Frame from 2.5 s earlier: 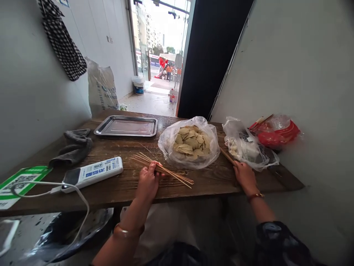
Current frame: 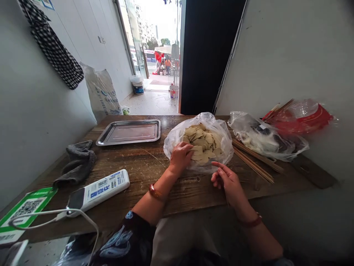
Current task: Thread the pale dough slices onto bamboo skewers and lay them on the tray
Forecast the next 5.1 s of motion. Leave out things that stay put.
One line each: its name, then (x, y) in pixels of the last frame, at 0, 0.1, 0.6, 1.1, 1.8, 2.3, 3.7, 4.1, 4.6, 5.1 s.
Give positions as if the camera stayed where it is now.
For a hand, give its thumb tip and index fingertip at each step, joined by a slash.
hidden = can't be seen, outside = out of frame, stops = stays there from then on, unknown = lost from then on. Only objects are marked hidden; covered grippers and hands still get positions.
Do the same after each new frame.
single bamboo skewer: (217, 171) (218, 176) (217, 175) (215, 171) (216, 174) (216, 173) (208, 172) (203, 173) stops
pale oval dough slice: hidden hidden (186, 144) (185, 142) (177, 143) stops
left hand: (192, 151)/(194, 148) (192, 151)/(193, 148) (189, 146)/(188, 143) (184, 142)/(183, 141) (199, 160)/(200, 156) (197, 158)/(198, 153) (184, 146)/(187, 144) (186, 143)/(186, 145) (189, 144)/(187, 144) (190, 146)/(187, 143)
right hand: (218, 168)/(211, 163) (215, 170)/(210, 166) (215, 175)/(209, 167) (213, 173)/(208, 168) (213, 173)/(208, 169) (213, 174)/(208, 169) (208, 175)/(202, 169) (203, 177)/(198, 167) stops

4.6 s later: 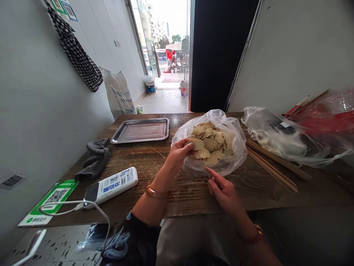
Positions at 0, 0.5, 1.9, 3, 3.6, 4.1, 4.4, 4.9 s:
single bamboo skewer: (210, 174) (210, 174) (210, 173) (210, 173) (211, 171) (211, 172) (216, 173) (223, 170)
pale dough slice: (196, 144) (197, 144) (201, 153) (199, 151) (203, 151) (205, 151) (211, 159) (217, 153)
left hand: (196, 144)/(194, 143) (197, 146)/(194, 142) (200, 147)/(197, 146) (199, 147)/(197, 149) (201, 149)/(199, 148) (200, 153)/(199, 152) (207, 158)/(206, 155) (197, 146)/(199, 147)
right hand: (210, 181)/(205, 168) (210, 180)/(206, 168) (210, 179)/(206, 168) (210, 181)/(208, 170) (211, 179)/(209, 168) (212, 179)/(209, 169) (215, 179)/(214, 169) (223, 175)/(221, 167)

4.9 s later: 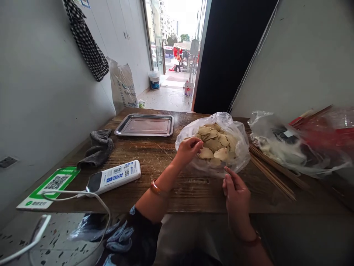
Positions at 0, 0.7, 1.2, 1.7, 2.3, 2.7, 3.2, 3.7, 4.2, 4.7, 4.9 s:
single bamboo skewer: (226, 171) (223, 172) (222, 172) (221, 172) (219, 174) (217, 173) (217, 174) (222, 173) (211, 176) stops
pale dough slice: (221, 154) (217, 156) (217, 155) (216, 156) (215, 158) (214, 155) (216, 160) (219, 160) (205, 166) stops
pale dough slice: hidden hidden hidden hidden hidden hidden hidden (206, 151) (198, 144) stops
left hand: (204, 145)/(205, 146) (204, 153)/(205, 154) (205, 154)/(206, 147) (202, 147)/(202, 146) (214, 152)/(213, 155) (214, 149)/(208, 156) (221, 158)/(212, 165) (206, 150)/(205, 145) (199, 142)/(195, 141) stops
right hand: (226, 176)/(224, 168) (224, 175)/(221, 168) (222, 176)/(220, 169) (222, 177)/(219, 169) (218, 179)/(215, 171) (217, 179)/(213, 170) (218, 179)/(214, 172) (223, 178)/(220, 170) (213, 182)/(208, 175) stops

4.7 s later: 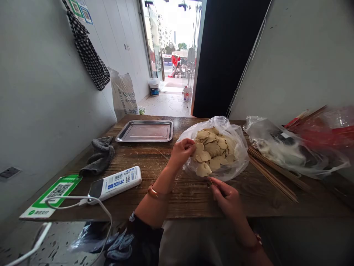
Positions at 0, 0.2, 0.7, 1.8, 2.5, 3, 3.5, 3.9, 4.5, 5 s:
pale dough slice: (204, 170) (203, 170) (202, 170) (206, 168) (206, 168) (205, 169) (207, 168) (207, 167) (208, 163) (209, 164)
pale dough slice: (198, 149) (198, 148) (199, 149) (200, 150) (203, 152) (203, 153) (205, 155) (207, 154) (204, 149) (205, 151)
left hand: (198, 147)/(195, 146) (197, 146)/(195, 146) (197, 148)/(196, 147) (199, 148)/(196, 148) (202, 151)/(198, 150) (200, 151)/(199, 151) (205, 152)/(203, 146) (205, 150)/(205, 152) (204, 149)/(206, 148) (206, 151)/(206, 155)

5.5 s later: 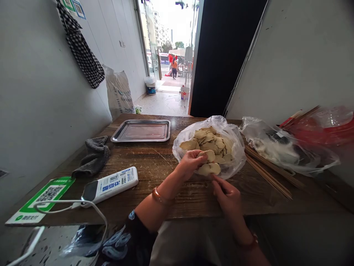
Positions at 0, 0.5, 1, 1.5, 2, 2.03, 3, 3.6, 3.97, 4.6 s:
single bamboo skewer: (213, 177) (219, 176) (219, 177) (218, 177) (217, 180) (216, 180) (209, 183) (210, 181) stops
pale dough slice: (209, 169) (216, 167) (216, 170) (215, 170) (213, 171) (213, 172) (204, 176) stops
pale dough slice: (207, 157) (215, 155) (213, 158) (213, 157) (210, 159) (209, 160) (199, 166) stops
pale dough slice: hidden hidden hidden (196, 145) (198, 150) (198, 149) (194, 145) (195, 145) (196, 145) (200, 152)
left hand: (210, 156)/(208, 161) (195, 143)/(196, 144) (200, 158)/(199, 156) (200, 153)/(199, 155) (196, 145)/(193, 147) (196, 144)/(193, 146) (194, 144)/(192, 141) (194, 144)/(193, 142) (196, 145)/(194, 142) (201, 148)/(199, 145)
right hand: (213, 182)/(210, 175) (221, 179)/(219, 173) (220, 182)/(218, 175) (220, 182)/(217, 175) (218, 184)/(215, 178) (218, 185)/(215, 178) (212, 188)/(207, 182) stops

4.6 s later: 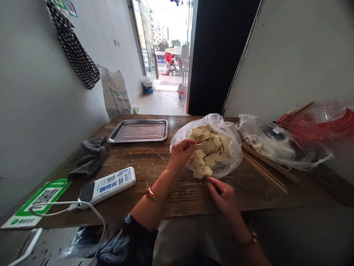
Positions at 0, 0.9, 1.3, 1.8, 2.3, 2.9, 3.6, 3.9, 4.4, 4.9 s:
single bamboo skewer: (207, 178) (208, 180) (208, 179) (208, 178) (211, 176) (203, 172) (210, 170) stops
pale dough slice: (202, 172) (204, 173) (204, 172) (204, 172) (207, 169) (199, 163) (205, 161) (208, 160) (212, 158) (213, 162)
pale dough slice: (197, 163) (199, 162) (200, 162) (200, 162) (204, 158) (198, 151) (205, 147) (205, 146) (203, 148) (207, 147)
pale dough slice: (197, 150) (196, 149) (197, 148) (200, 149) (201, 147) (191, 142) (202, 138) (205, 137) (202, 138) (206, 137)
left hand: (197, 147)/(196, 144) (195, 147)/(195, 144) (196, 148)/(196, 144) (197, 151)/(197, 141) (195, 143)/(197, 144) (193, 144)/(195, 142) (205, 153)/(204, 151) (209, 156)/(208, 155) (210, 155)/(211, 155) (213, 158)/(213, 157)
right hand: (209, 184)/(205, 177) (210, 184)/(207, 178) (210, 184)/(206, 177) (211, 183)/(207, 178) (213, 181)/(210, 175) (205, 176)/(202, 172) (212, 175)/(208, 170) stops

